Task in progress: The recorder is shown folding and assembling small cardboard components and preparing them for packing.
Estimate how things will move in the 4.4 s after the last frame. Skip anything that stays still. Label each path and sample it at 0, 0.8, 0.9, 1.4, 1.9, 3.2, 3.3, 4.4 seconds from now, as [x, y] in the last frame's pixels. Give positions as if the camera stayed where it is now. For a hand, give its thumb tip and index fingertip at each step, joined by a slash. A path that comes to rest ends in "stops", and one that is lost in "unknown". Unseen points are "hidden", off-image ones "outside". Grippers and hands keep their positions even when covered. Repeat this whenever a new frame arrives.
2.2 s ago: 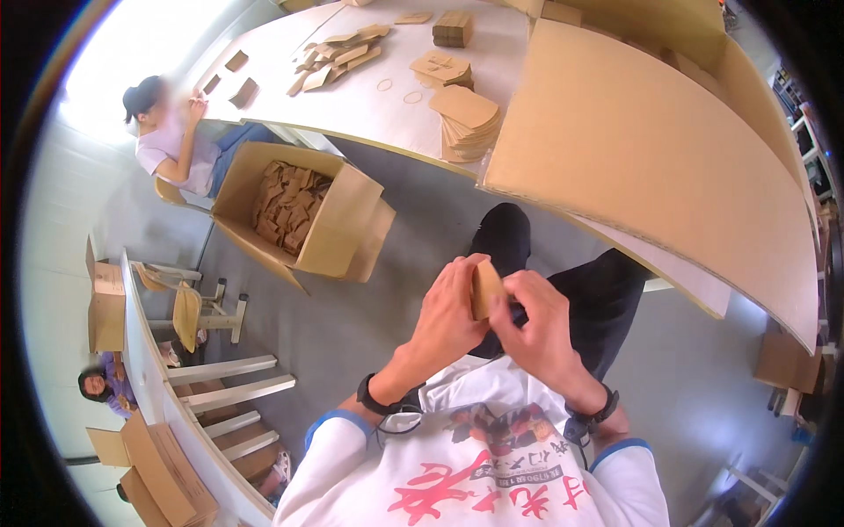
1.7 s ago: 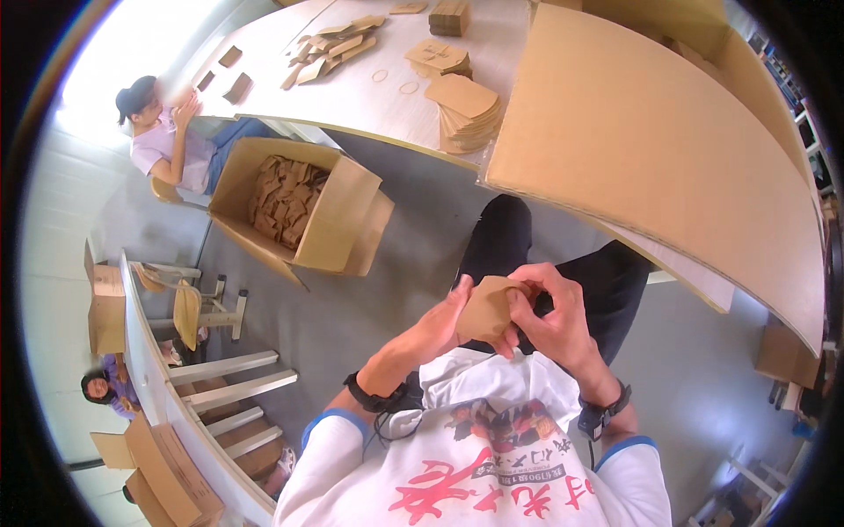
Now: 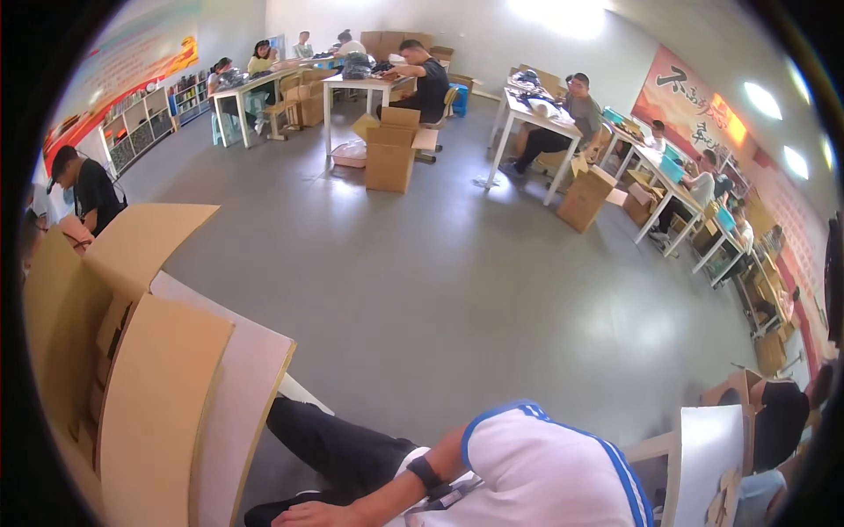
left hand: outside/[292, 519] outside outside outside outside outside outside outside
right hand: outside outside outside outside outside outside/[417, 522] outside/[416, 521] outside

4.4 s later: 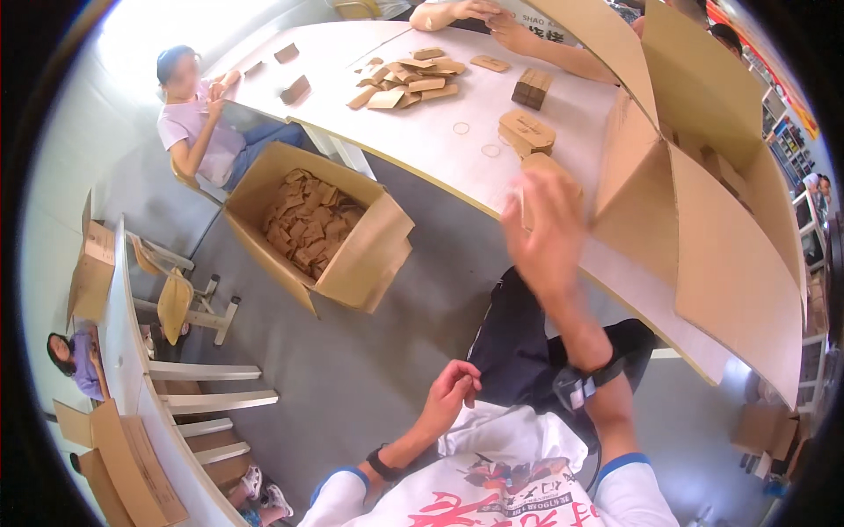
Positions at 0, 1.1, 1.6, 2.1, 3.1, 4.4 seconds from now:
left hand: [469, 377]/[476, 376] [483, 374]/[488, 372] [483, 376]/[488, 372] [484, 376]/[487, 374] [487, 379]/[489, 377] [482, 372]/[483, 363]
right hand: [507, 203]/[516, 189] [535, 187]/[554, 163] [534, 188]/[552, 168] [536, 186]/[553, 161] [539, 191]/[554, 164] [539, 209]/[558, 178]

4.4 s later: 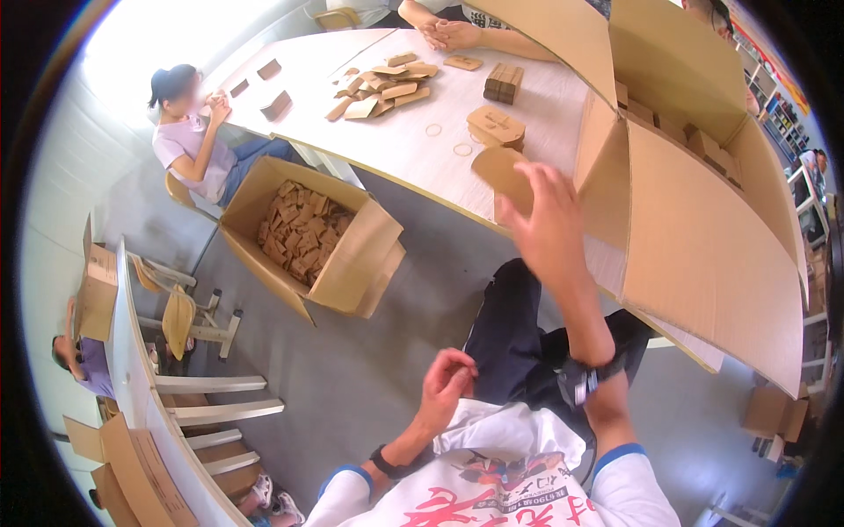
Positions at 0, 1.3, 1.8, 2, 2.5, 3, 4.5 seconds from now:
small brown cardboard sleeve: [505, 177] [531, 355] [535, 365] [526, 368] [527, 371] [529, 363] [536, 371]
left hand: [468, 369]/[468, 361] [538, 370]/[540, 328] [534, 346]/[547, 359] [517, 331]/[549, 365] [518, 345]/[535, 383] [515, 344]/[537, 357] [517, 349]/[550, 359]
right hand: [509, 203]/[525, 171] [540, 363]/[548, 354] [550, 349]/[557, 341] [543, 356]/[550, 350] [537, 355]/[548, 353] [541, 360]/[543, 357] [544, 373]/[549, 357]

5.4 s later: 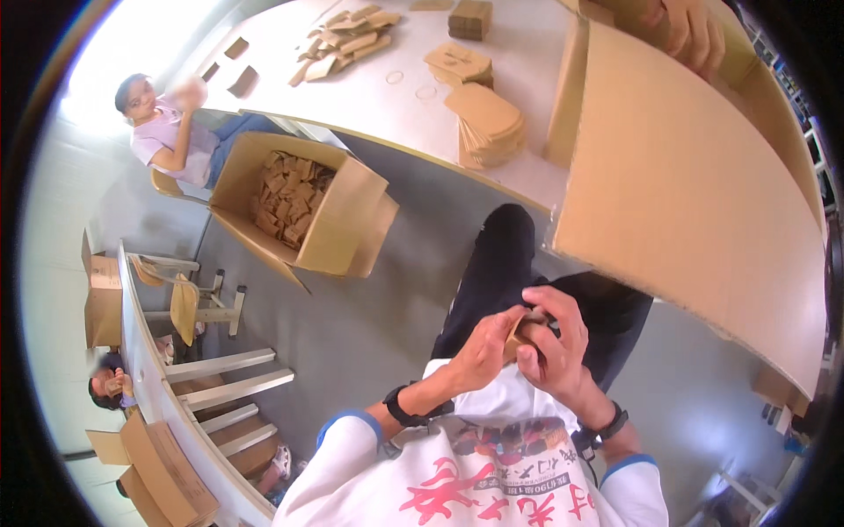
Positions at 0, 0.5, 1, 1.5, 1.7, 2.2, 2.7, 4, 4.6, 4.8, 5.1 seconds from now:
small brown cardboard sleeve: [521, 335] [521, 323] [508, 358] [496, 404] [495, 406] [495, 407] [498, 393] hidden hidden hidden hidden
small brown cardboard sleeve: [483, 108] [483, 108] [483, 108] [483, 108] [483, 108] [483, 108] [483, 108] [474, 107] [445, 121] [437, 250] [458, 315]
left hand: [501, 322]/[535, 317] [516, 319]/[524, 308] [501, 346]/[505, 331] [485, 395]/[493, 393] [483, 391]/[488, 389] [490, 389]/[489, 389] [489, 364]/[486, 373] [473, 340]/[481, 345] [451, 321]/[456, 320] [435, 292]/[428, 262] [484, 304]/[503, 315]
right hand: [516, 343]/[530, 332] [515, 342]/[531, 331] [534, 349]/[534, 347] [515, 399]/[512, 392] [514, 401]/[512, 393] [511, 401]/[510, 395] [503, 392]/[517, 383] [475, 123]/[494, 107] [464, 147]/[473, 117] [460, 274]/[455, 248] [494, 319]/[476, 320]

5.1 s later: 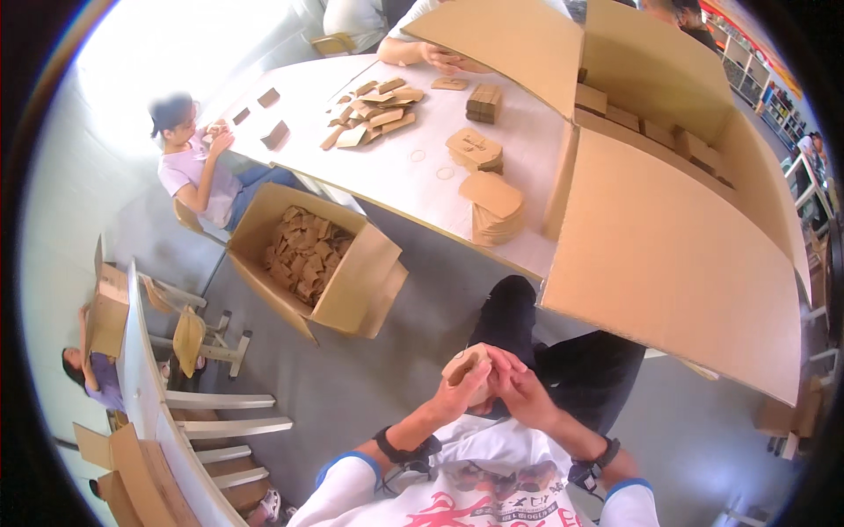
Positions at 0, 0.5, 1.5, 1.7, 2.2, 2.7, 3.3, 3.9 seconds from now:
small brown cardboard sleeve: [464, 370] [496, 366] [504, 375] [507, 375] [499, 373] [505, 373] [509, 376] [506, 389]
left hand: [488, 360]/[503, 370] [521, 378]/[516, 352] [494, 344]/[526, 376] [494, 345]/[523, 378] [470, 343]/[520, 357] [472, 352]/[524, 366] [485, 363]/[523, 371] [494, 350]/[532, 373]
right hand: [495, 375]/[479, 376] [551, 373]/[545, 373] [515, 363]/[527, 355] [512, 363]/[520, 359] [501, 371]/[516, 361] [489, 387]/[510, 364] [492, 389]/[511, 371] [510, 378]/[529, 374]

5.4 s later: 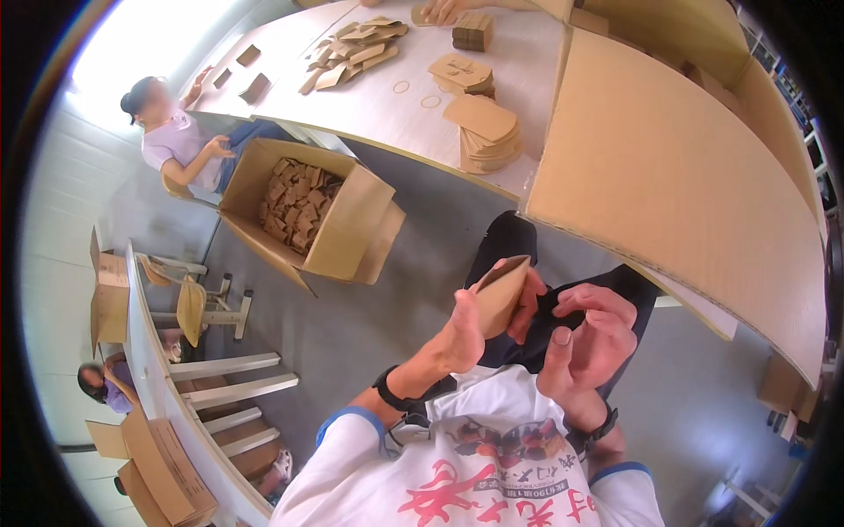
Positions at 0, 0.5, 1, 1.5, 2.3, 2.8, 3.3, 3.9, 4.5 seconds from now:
small brown cardboard sleeve: [498, 295] [518, 302] [524, 317] [522, 311] [520, 303] [509, 305] [501, 299] [523, 294] [557, 321]
left hand: [444, 293]/[539, 288] [474, 318]/[535, 292] [508, 336]/[526, 292] [442, 284]/[493, 267] [481, 276]/[517, 299] [527, 335]/[515, 264] [470, 296]/[529, 283] [502, 285]/[523, 256] [521, 293]/[569, 320]
right hand: [558, 327]/[591, 314] [507, 327]/[530, 297] [496, 350]/[524, 321] [493, 310]/[514, 292] [507, 317]/[542, 316] [547, 287]/[560, 305] [532, 311]/[550, 320] [538, 320]/[571, 297] [526, 336]/[553, 315]

